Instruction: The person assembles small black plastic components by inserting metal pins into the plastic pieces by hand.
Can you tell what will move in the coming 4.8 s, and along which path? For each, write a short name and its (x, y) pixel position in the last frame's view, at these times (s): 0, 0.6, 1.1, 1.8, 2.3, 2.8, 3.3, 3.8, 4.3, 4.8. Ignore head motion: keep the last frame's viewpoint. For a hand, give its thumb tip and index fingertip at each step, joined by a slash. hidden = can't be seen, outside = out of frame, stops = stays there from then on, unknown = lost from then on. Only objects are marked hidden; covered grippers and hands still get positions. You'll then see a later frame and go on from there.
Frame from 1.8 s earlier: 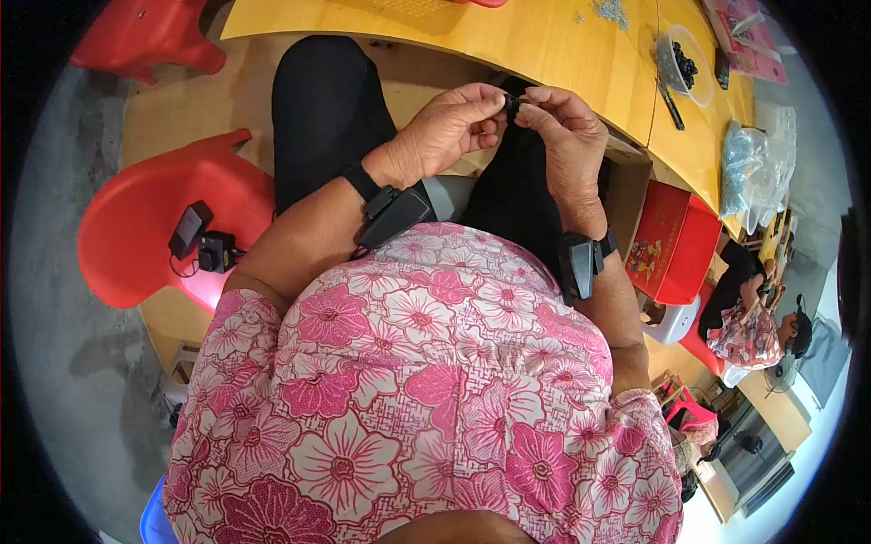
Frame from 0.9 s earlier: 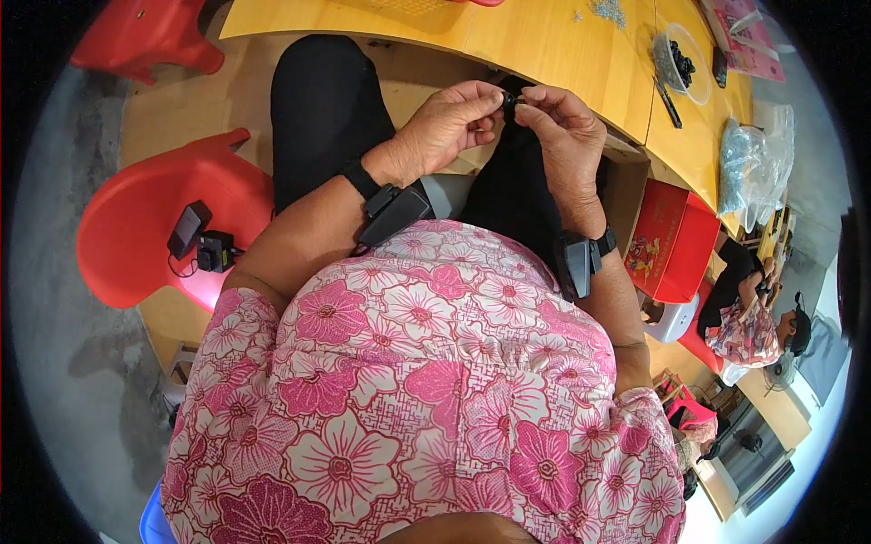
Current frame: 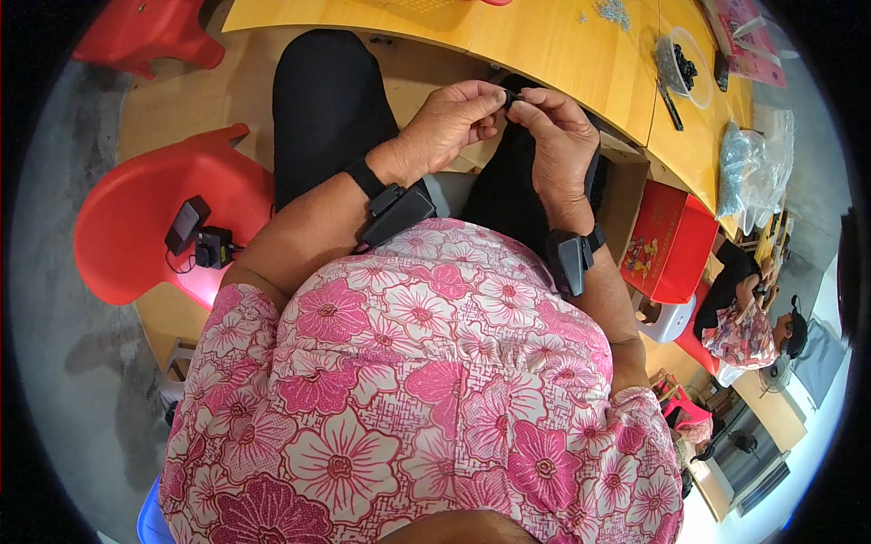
right hand: (523, 106)/(528, 95) (525, 106)/(524, 94) (526, 105)/(524, 96) (519, 102)/(515, 95) (519, 103)/(522, 97) (518, 101)/(515, 98) (517, 102)/(521, 97) (515, 105)/(518, 101) (521, 102)/(516, 96) (526, 101)/(511, 85)

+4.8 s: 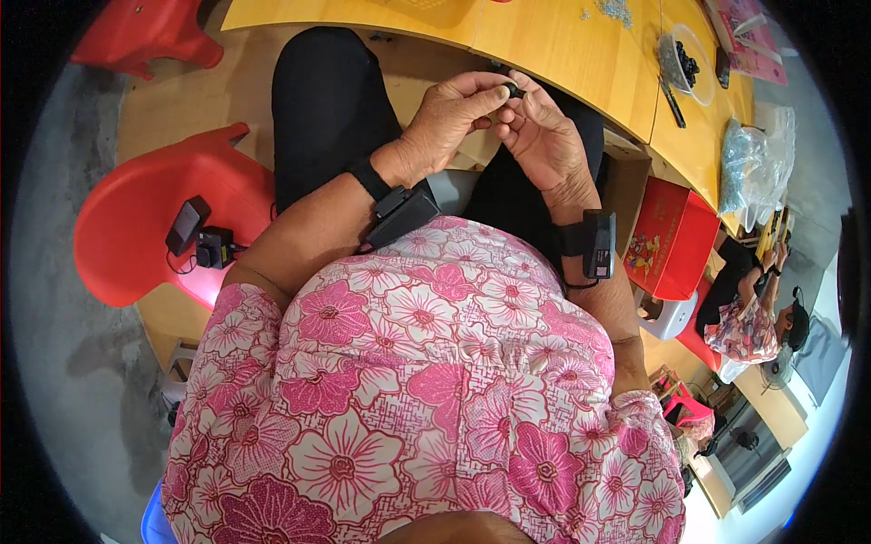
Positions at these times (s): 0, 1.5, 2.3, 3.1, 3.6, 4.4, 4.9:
right hand: (531, 97)/(516, 80) (528, 91)/(518, 91) (526, 91)/(510, 90) (523, 92)/(513, 79) (526, 97)/(510, 87) (524, 91)/(511, 104) (510, 114)/(510, 95)

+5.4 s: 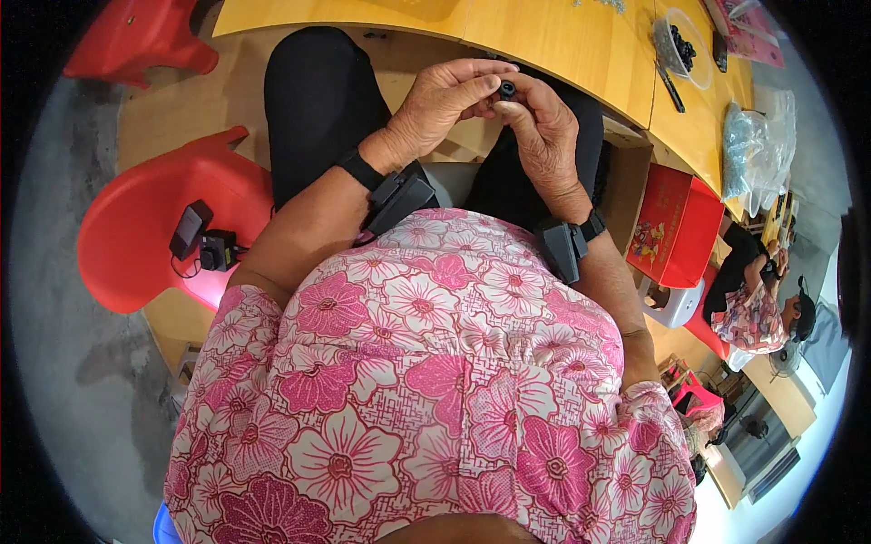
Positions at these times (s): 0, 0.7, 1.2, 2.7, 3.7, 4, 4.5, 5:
black plastic component: (506, 90) (508, 91) (597, 58) hidden hidden hidden hidden hidden
round black plastic shell: hidden hidden hidden hidden (538, 44) (517, 64) (500, 81) (492, 73)
left hand: (492, 82)/(509, 71) (516, 111)/(522, 81) (505, 104)/(514, 82) (519, 102)/(532, 82) (493, 67)/(501, 61) (497, 71)/(502, 53) (482, 73)/(500, 61) (480, 74)/(486, 61)
right hand: (499, 104)/(504, 81) (508, 102)/(505, 86) (595, 64)/(589, 61) outside (548, 55)/(529, 38) (529, 63)/(507, 61) (510, 80)/(495, 72) (522, 59)/(519, 45)

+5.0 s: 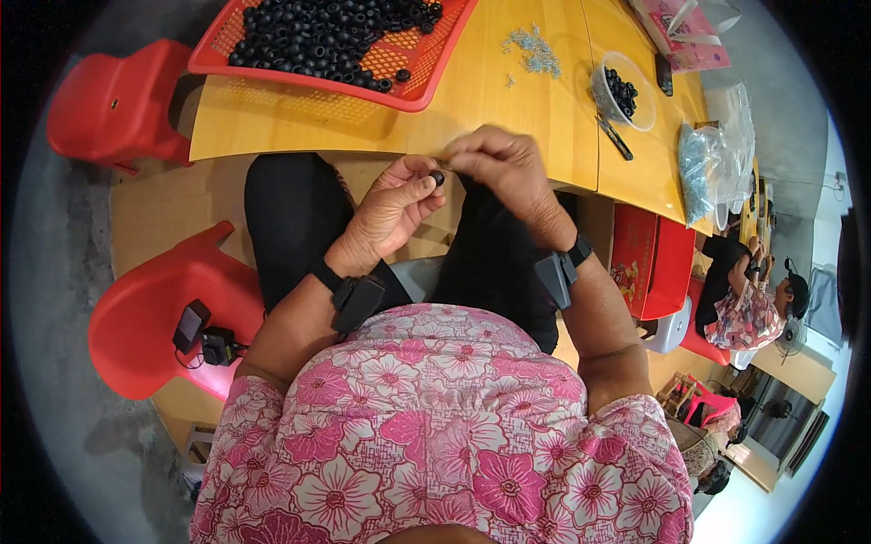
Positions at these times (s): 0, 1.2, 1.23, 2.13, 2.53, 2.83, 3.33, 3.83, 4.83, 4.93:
small metal pin: hidden hidden hidden hidden (491, 139) (456, 175) (453, 181) (448, 174) (456, 179) (456, 178)
left hand: (426, 182)/(431, 166) (439, 192)/(441, 176) (440, 192)/(440, 176) (440, 192)/(442, 177) (434, 178)/(441, 166) (434, 178)/(440, 166) (436, 180)/(442, 172) (432, 175)/(441, 162) (442, 185)/(445, 160) (444, 185)/(447, 161)
right hand: (462, 158)/(458, 144) (521, 105)/(524, 94) (523, 104)/(525, 93) (524, 95)/(523, 90) (502, 141)/(502, 135) (470, 180)/(469, 172) (465, 182)/(467, 176) (459, 189)/(455, 169) (451, 70)/(440, 60) (430, 59)/(420, 54)

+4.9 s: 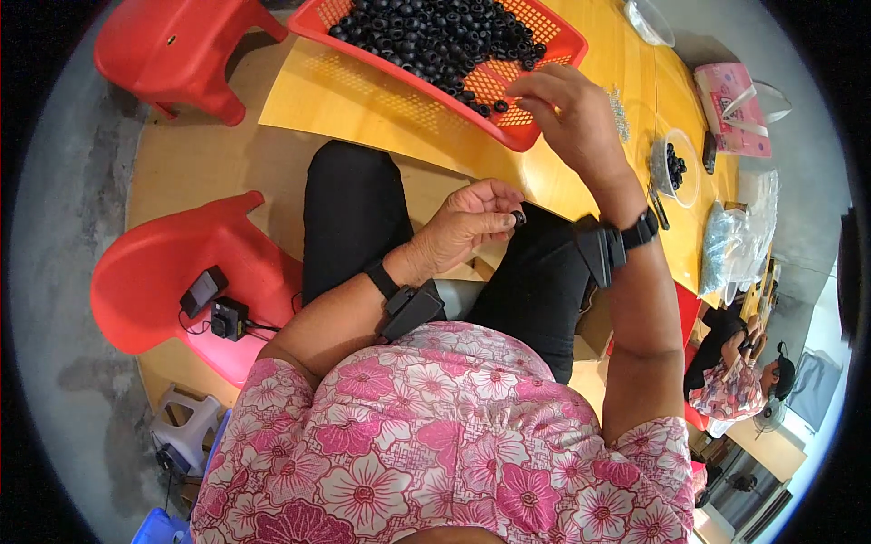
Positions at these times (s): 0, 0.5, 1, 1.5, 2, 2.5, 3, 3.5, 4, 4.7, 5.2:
small black plastic insert: hidden hidden hidden hidden (571, 152) (539, 237) (527, 230) (542, 226) (537, 222) stops
right hand: (531, 100)/(523, 93) (552, 62)/(543, 56) (512, 55)/(508, 52) (506, 54)/(508, 50) (577, 155)/(569, 158) (549, 243)/(539, 242) (532, 236)/(530, 239) (555, 224)/(539, 227) (553, 220)/(537, 221) stops

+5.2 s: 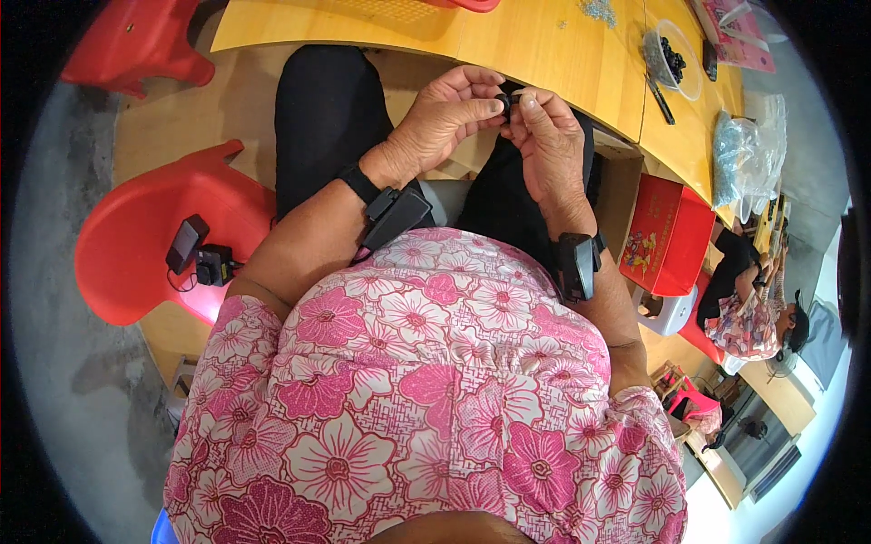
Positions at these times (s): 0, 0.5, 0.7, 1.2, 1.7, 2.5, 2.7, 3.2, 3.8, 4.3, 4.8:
round black plastic shell: (504, 103) (504, 105) (503, 106) (497, 103) (500, 107) (500, 109) (500, 109) (498, 106) (496, 105) (496, 109) (497, 122)
small black plastic insert: (516, 99) (513, 103) (511, 105) (504, 108) (507, 110) (507, 112) (506, 112) (505, 106) (502, 106) (503, 110) (502, 124)
left hand: (493, 103)/(500, 82) (493, 104)/(498, 84) (493, 106)/(497, 87) (489, 103)/(491, 86) (492, 106)/(499, 90) (488, 106)/(502, 93) (487, 106)/(501, 91) (485, 103)/(495, 88) (483, 100)/(493, 87) (485, 104)/(496, 84) (490, 121)/(504, 87)
right hand: (530, 98)/(520, 100) (526, 101)/(518, 102) (522, 103)/(515, 104) (514, 106)/(509, 108) (520, 108)/(512, 107) (516, 112)/(509, 104) (518, 112)/(510, 103) (514, 109)/(508, 101) (509, 108)/(504, 99) (514, 110)/(503, 96) (509, 130)/(485, 110)

